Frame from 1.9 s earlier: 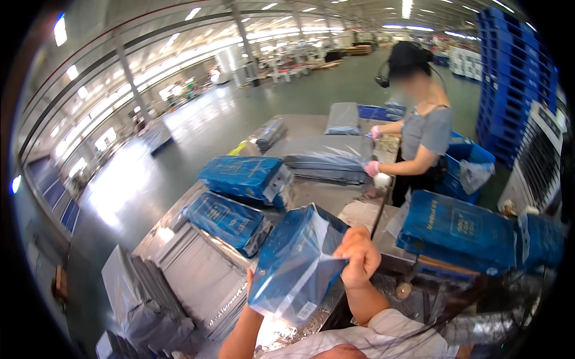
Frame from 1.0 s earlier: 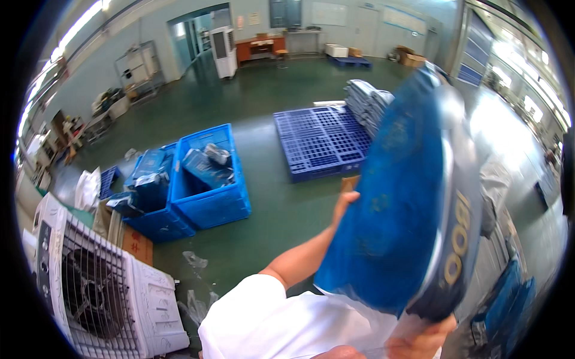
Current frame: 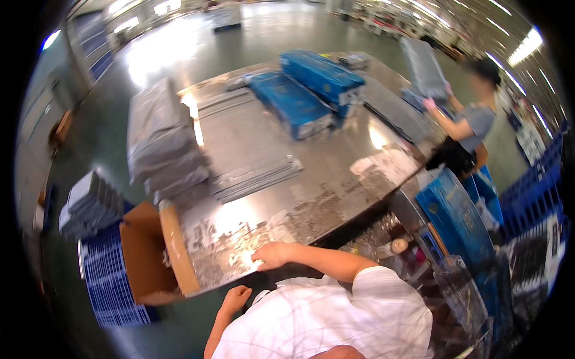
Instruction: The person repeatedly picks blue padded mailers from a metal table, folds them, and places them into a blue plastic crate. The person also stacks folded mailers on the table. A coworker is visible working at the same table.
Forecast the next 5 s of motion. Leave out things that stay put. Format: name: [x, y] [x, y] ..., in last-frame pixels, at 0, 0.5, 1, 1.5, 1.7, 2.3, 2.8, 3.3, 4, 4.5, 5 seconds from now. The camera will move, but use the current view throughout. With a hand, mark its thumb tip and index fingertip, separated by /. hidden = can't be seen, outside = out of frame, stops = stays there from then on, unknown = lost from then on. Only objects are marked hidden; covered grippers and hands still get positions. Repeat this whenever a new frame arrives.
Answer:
blue tissue pack: [454, 220] [460, 219] [387, 151] [265, 149] [263, 149] [266, 165] [257, 174] [258, 165] [252, 132] [262, 126] [229, 179]
left hand: [250, 291]/[248, 292] [287, 248]/[285, 247] [271, 197]/[276, 200] [231, 222]/[242, 223] [253, 208]/[260, 213] [252, 193]/[241, 192] [249, 250]/[247, 244] [246, 230]/[250, 233] [217, 185]/[224, 189] [225, 180]/[231, 192] [272, 236]/[263, 248]
right hand: [261, 270]/[256, 261] [417, 186]/[422, 185] [325, 172]/[329, 175] [319, 142]/[318, 139] [314, 138]/[321, 134] [324, 184]/[328, 185] [304, 235]/[303, 231] [305, 205]/[304, 212] [308, 155]/[301, 159] [328, 156]/[311, 164] [278, 196]/[267, 203]

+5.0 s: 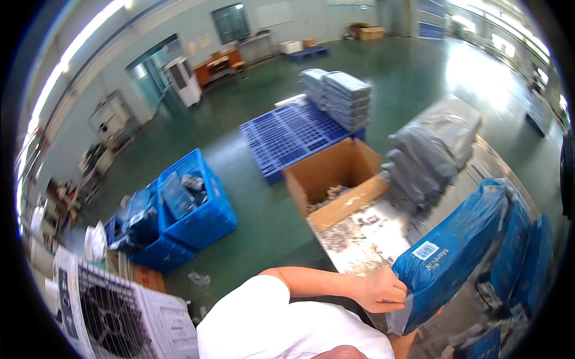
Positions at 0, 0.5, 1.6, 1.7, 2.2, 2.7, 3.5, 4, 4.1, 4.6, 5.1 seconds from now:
blue tissue pack: [449, 251] [201, 140] hidden hidden hidden hidden hidden hidden hidden hidden hidden
blue tissue pack: [508, 251] [508, 251] [508, 251] [508, 251] [508, 251] [507, 258] [509, 307] [507, 323] [505, 325] [504, 324] [446, 322]
left hand: [399, 305]/[387, 299] [178, 229]/[175, 236] [359, 300]/[358, 297] [370, 312]/[369, 309] [398, 307]/[396, 305] [413, 296]/[412, 295] [470, 303]/[467, 308] [471, 312]/[491, 301] [478, 305]/[486, 302] [495, 287]/[490, 291] [429, 283]/[425, 287]
right hand: [429, 292]/[420, 281] [244, 156]/[246, 151] [412, 323]/[411, 325] [434, 344]/[429, 346] [463, 324]/[462, 324] [483, 309]/[483, 312] [475, 356]/[470, 355] outside outside [488, 358]/[483, 357] [437, 355]/[434, 347]

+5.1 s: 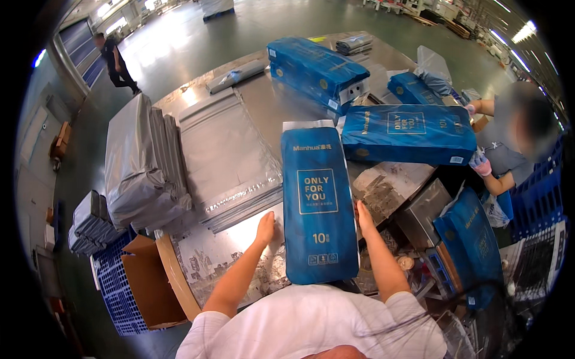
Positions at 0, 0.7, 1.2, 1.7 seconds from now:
blue tissue pack: [318, 203] [253, 228] [241, 234] [241, 234]
gray plastic mailer bag: [229, 157] [229, 157] [218, 147] [218, 150]
left hand: [271, 213]/[276, 215] [248, 277]/[243, 264] [206, 202]/[206, 199] [199, 200]/[199, 201]
right hand: [359, 200]/[350, 202] [302, 252]/[302, 235] [268, 176]/[259, 167] [264, 170]/[263, 167]

